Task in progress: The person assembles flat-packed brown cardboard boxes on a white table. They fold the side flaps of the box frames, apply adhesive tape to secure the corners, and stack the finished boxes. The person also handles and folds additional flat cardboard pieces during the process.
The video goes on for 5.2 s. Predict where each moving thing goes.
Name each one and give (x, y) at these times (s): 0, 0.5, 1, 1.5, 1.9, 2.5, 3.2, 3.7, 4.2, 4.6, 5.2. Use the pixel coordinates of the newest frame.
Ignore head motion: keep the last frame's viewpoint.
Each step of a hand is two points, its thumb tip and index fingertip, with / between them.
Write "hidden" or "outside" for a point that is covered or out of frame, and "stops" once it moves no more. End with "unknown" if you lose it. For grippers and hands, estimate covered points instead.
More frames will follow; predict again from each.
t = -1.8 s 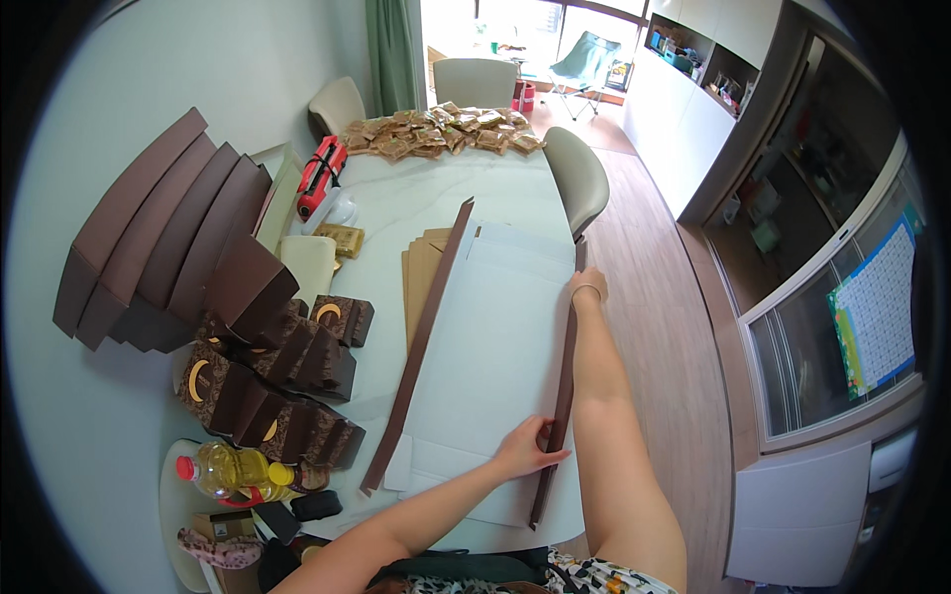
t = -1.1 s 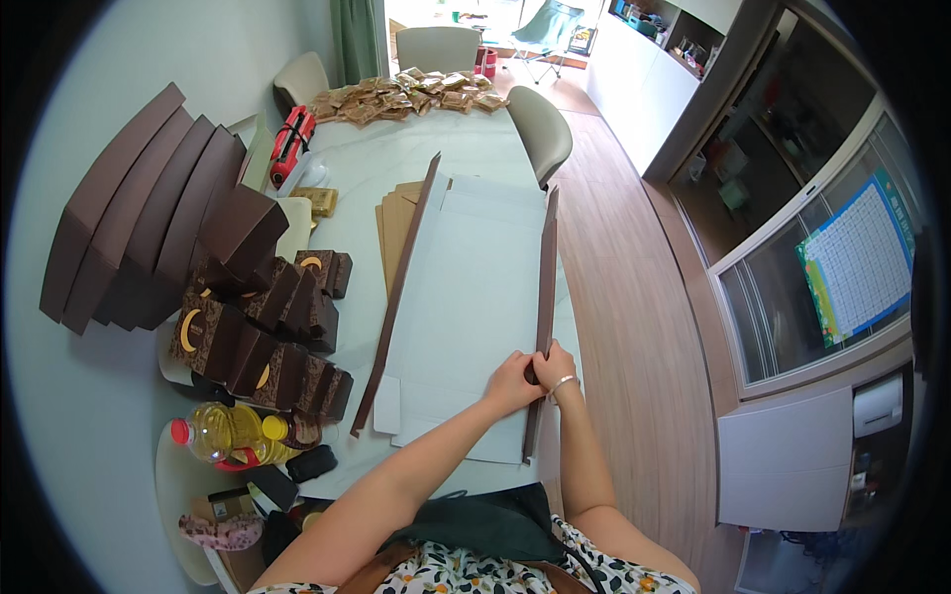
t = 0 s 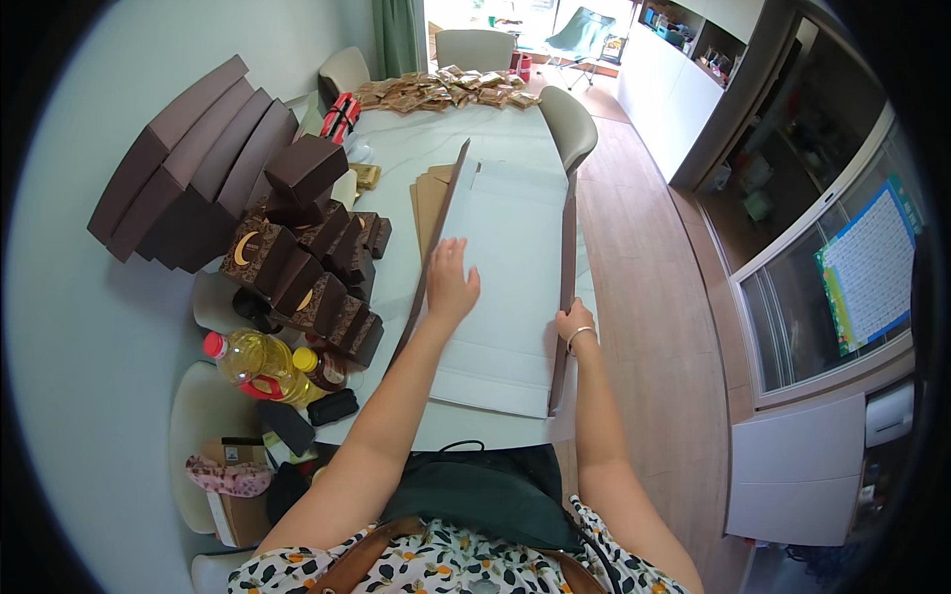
left hand: (471, 271)/(462, 241) (497, 297)/(486, 267) (565, 361)/(559, 342) (569, 357)/(558, 327) (520, 277)/(524, 265) (451, 265)/(434, 276) (448, 281)/(430, 280) (444, 279)/(435, 277) (453, 287)/(443, 257) (459, 296)/(478, 284) (475, 328)/(485, 322)
right hand: (561, 313)/(571, 308) (558, 312)/(569, 307) (558, 311)/(569, 308) (560, 286)/(575, 274) (570, 303)/(582, 281) (567, 302)/(582, 282) (565, 305)/(579, 286) stops

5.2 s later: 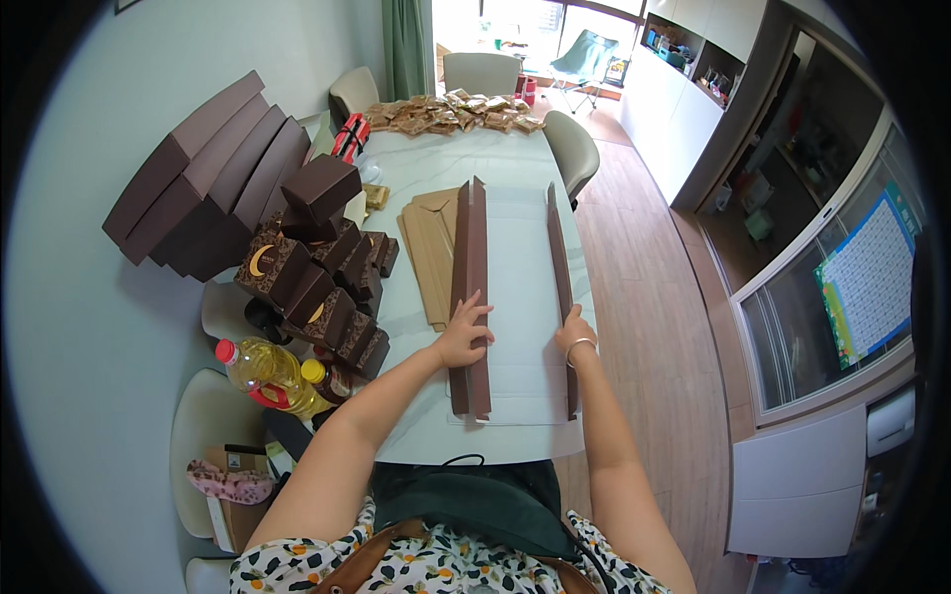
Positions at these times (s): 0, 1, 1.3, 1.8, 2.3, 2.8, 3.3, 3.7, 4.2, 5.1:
large brown cardboard box with white interior: (517, 296) (507, 293) (508, 292) (510, 300) (515, 299) (520, 299) (514, 285) (508, 274) (505, 274) (509, 282)
left hand: (479, 347)/(489, 341) (463, 371)/(454, 358) (481, 371)/(483, 356) (490, 371)/(483, 360) (492, 374)/(486, 365) (493, 375)/(486, 365) (496, 348)/(488, 340) (486, 343)/(477, 335) (491, 344)/(483, 338) (484, 381)/(482, 340)
right hand: (562, 329)/(578, 310) (564, 331)/(577, 312) (564, 331)/(577, 311) (566, 341)/(582, 308) (571, 368)/(568, 356) (585, 396)/(571, 372) (588, 373)/(573, 349) (581, 365)/(565, 341) (581, 367)/(562, 357) (588, 380)/(564, 367)

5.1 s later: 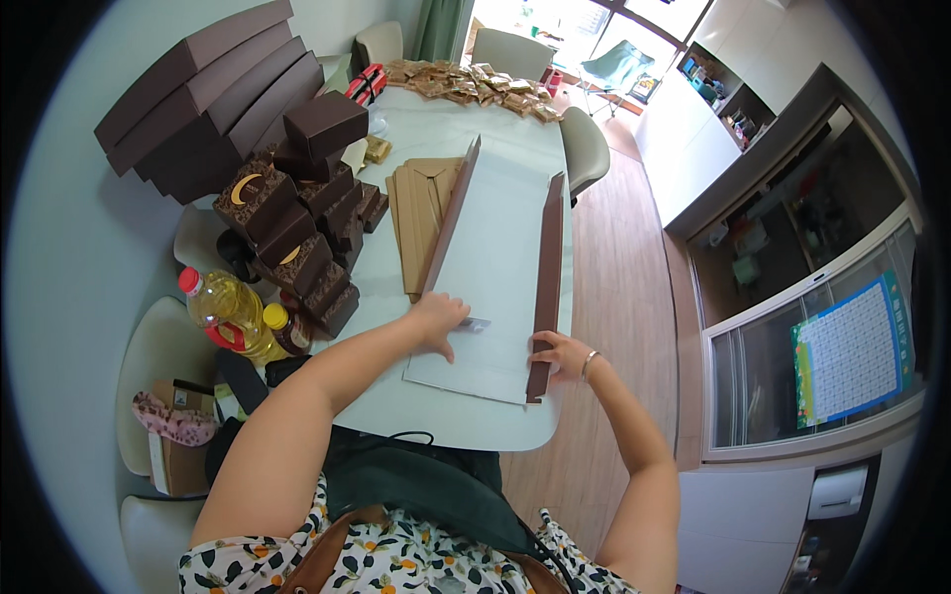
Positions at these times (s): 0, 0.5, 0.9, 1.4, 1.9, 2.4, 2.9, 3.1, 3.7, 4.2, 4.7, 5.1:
large brown cardboard box with white interior: (493, 264) (492, 259) (490, 261) (488, 256) (490, 253) (491, 253) (487, 249) (488, 245) (487, 246) (489, 246) (489, 243) (487, 237)
left hand: (448, 360)/(454, 317) (452, 358)/(458, 317) (464, 328)/(457, 316) (464, 321)/(460, 312) (462, 326)/(461, 317) (464, 327)/(462, 318) (463, 321)/(457, 308) (462, 321)/(458, 308) (480, 326)/(479, 315) (483, 322)/(476, 317) (480, 321)/(475, 316) (495, 306)/(482, 308)
right hand: (552, 380)/(531, 362) (536, 369)/(530, 349) (508, 346)/(526, 335) (507, 334)/(516, 327) (504, 333)/(515, 328) (502, 330)/(514, 328) (495, 326)/(510, 323) (497, 323)/(509, 320) (498, 323)/(500, 319) (466, 385)/(469, 363) (485, 352)/(486, 346) (500, 323)/(495, 311)

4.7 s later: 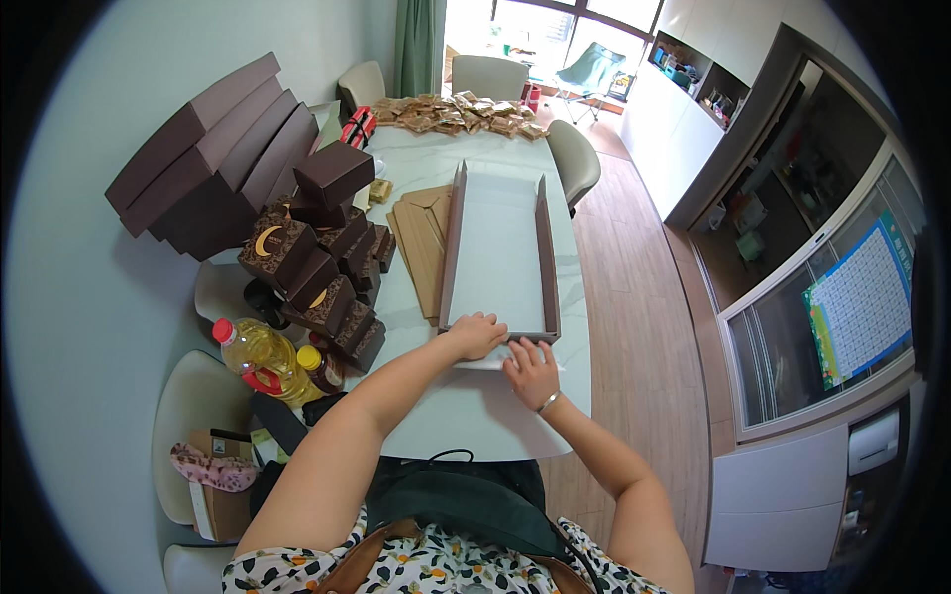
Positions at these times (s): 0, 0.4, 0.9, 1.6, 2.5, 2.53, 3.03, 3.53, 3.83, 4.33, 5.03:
large brown cardboard box with white interior: (499, 264) (497, 259) (496, 254) (494, 246) (496, 243) (499, 245) (509, 257) (509, 256) (509, 255) (520, 248) (533, 235)
left hand: (502, 340)/(496, 335) (514, 322)/(502, 327) (478, 328)/(480, 309) (489, 326)/(497, 301) (488, 328)/(491, 314) (487, 330)/(490, 315) (485, 338)/(484, 333) (485, 341)/(482, 337) (485, 342)/(483, 337) (464, 311)/(449, 307) (463, 310)/(453, 303)
right hand: (511, 367)/(511, 362) (521, 338)/(515, 327) (512, 316)/(510, 306) (513, 311)/(521, 294) (511, 329)/(512, 316) (510, 331)/(512, 318) (501, 342)/(503, 332) (499, 343)/(502, 337) (498, 344)/(502, 338) (500, 356)/(501, 351) (475, 357)/(458, 335)

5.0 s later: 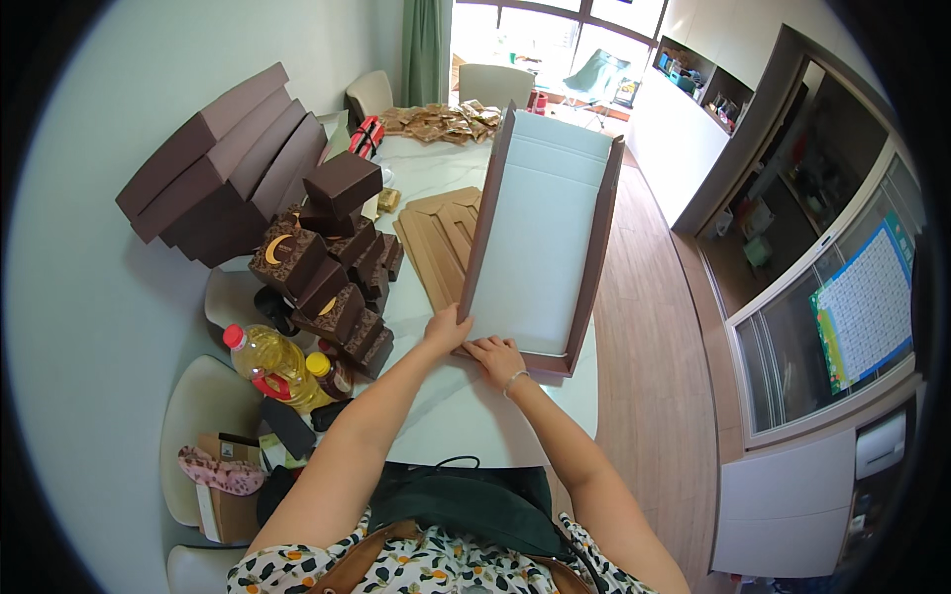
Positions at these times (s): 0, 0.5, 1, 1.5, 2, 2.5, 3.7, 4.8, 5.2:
large brown cardboard box with white interior: (539, 244) (542, 239) (547, 242) (550, 245) (523, 285) (510, 283) (524, 239) stops
left hand: (471, 318)/(461, 311) (468, 316)/(463, 308) (466, 314)/(464, 308) (468, 314)/(464, 309) (455, 330)/(451, 323) (510, 379)/(521, 360) (525, 376)/(555, 359) stops
right hand: (482, 364)/(466, 343) (478, 364)/(465, 341) (478, 365)/(464, 342) (476, 367)/(461, 343) (484, 369)/(482, 360) (526, 377)/(525, 371) (568, 315)/(562, 319) stops

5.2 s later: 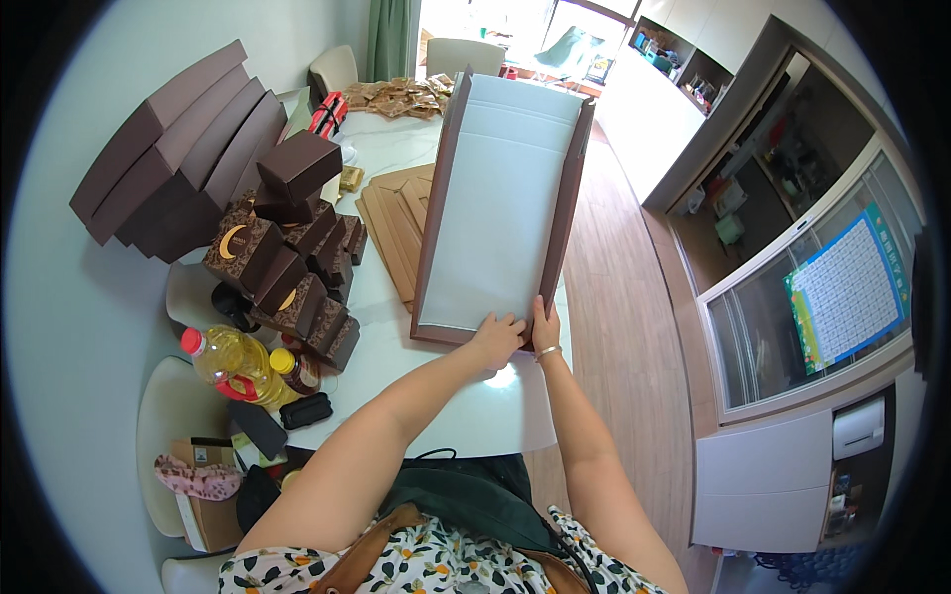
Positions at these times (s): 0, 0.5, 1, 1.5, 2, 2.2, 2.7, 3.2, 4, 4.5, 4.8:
large brown cardboard box with white interior: (498, 215) (500, 214) (497, 216) (481, 245) (490, 260) (490, 250) (520, 281) (509, 279) (499, 294) stops
left hand: (500, 355)/(520, 342) (504, 353)/(527, 341) (508, 354)/(518, 345) (458, 349)/(444, 336) (435, 314)/(438, 299) (444, 302)/(422, 266) (452, 291)/(449, 267) (471, 315)/(475, 312) (446, 310)/(441, 299) (435, 328)/(435, 298) (421, 354)/(445, 348)
right hand: (539, 296)/(535, 296) (541, 298)/(535, 298) (532, 310)/(535, 303) (522, 318)/(523, 314) (516, 313)/(517, 325) (502, 317)/(503, 326) (516, 330)/(518, 324) (533, 352)/(534, 347) (432, 359)/(439, 333) (442, 356)/(438, 331) (455, 369)/(444, 348)

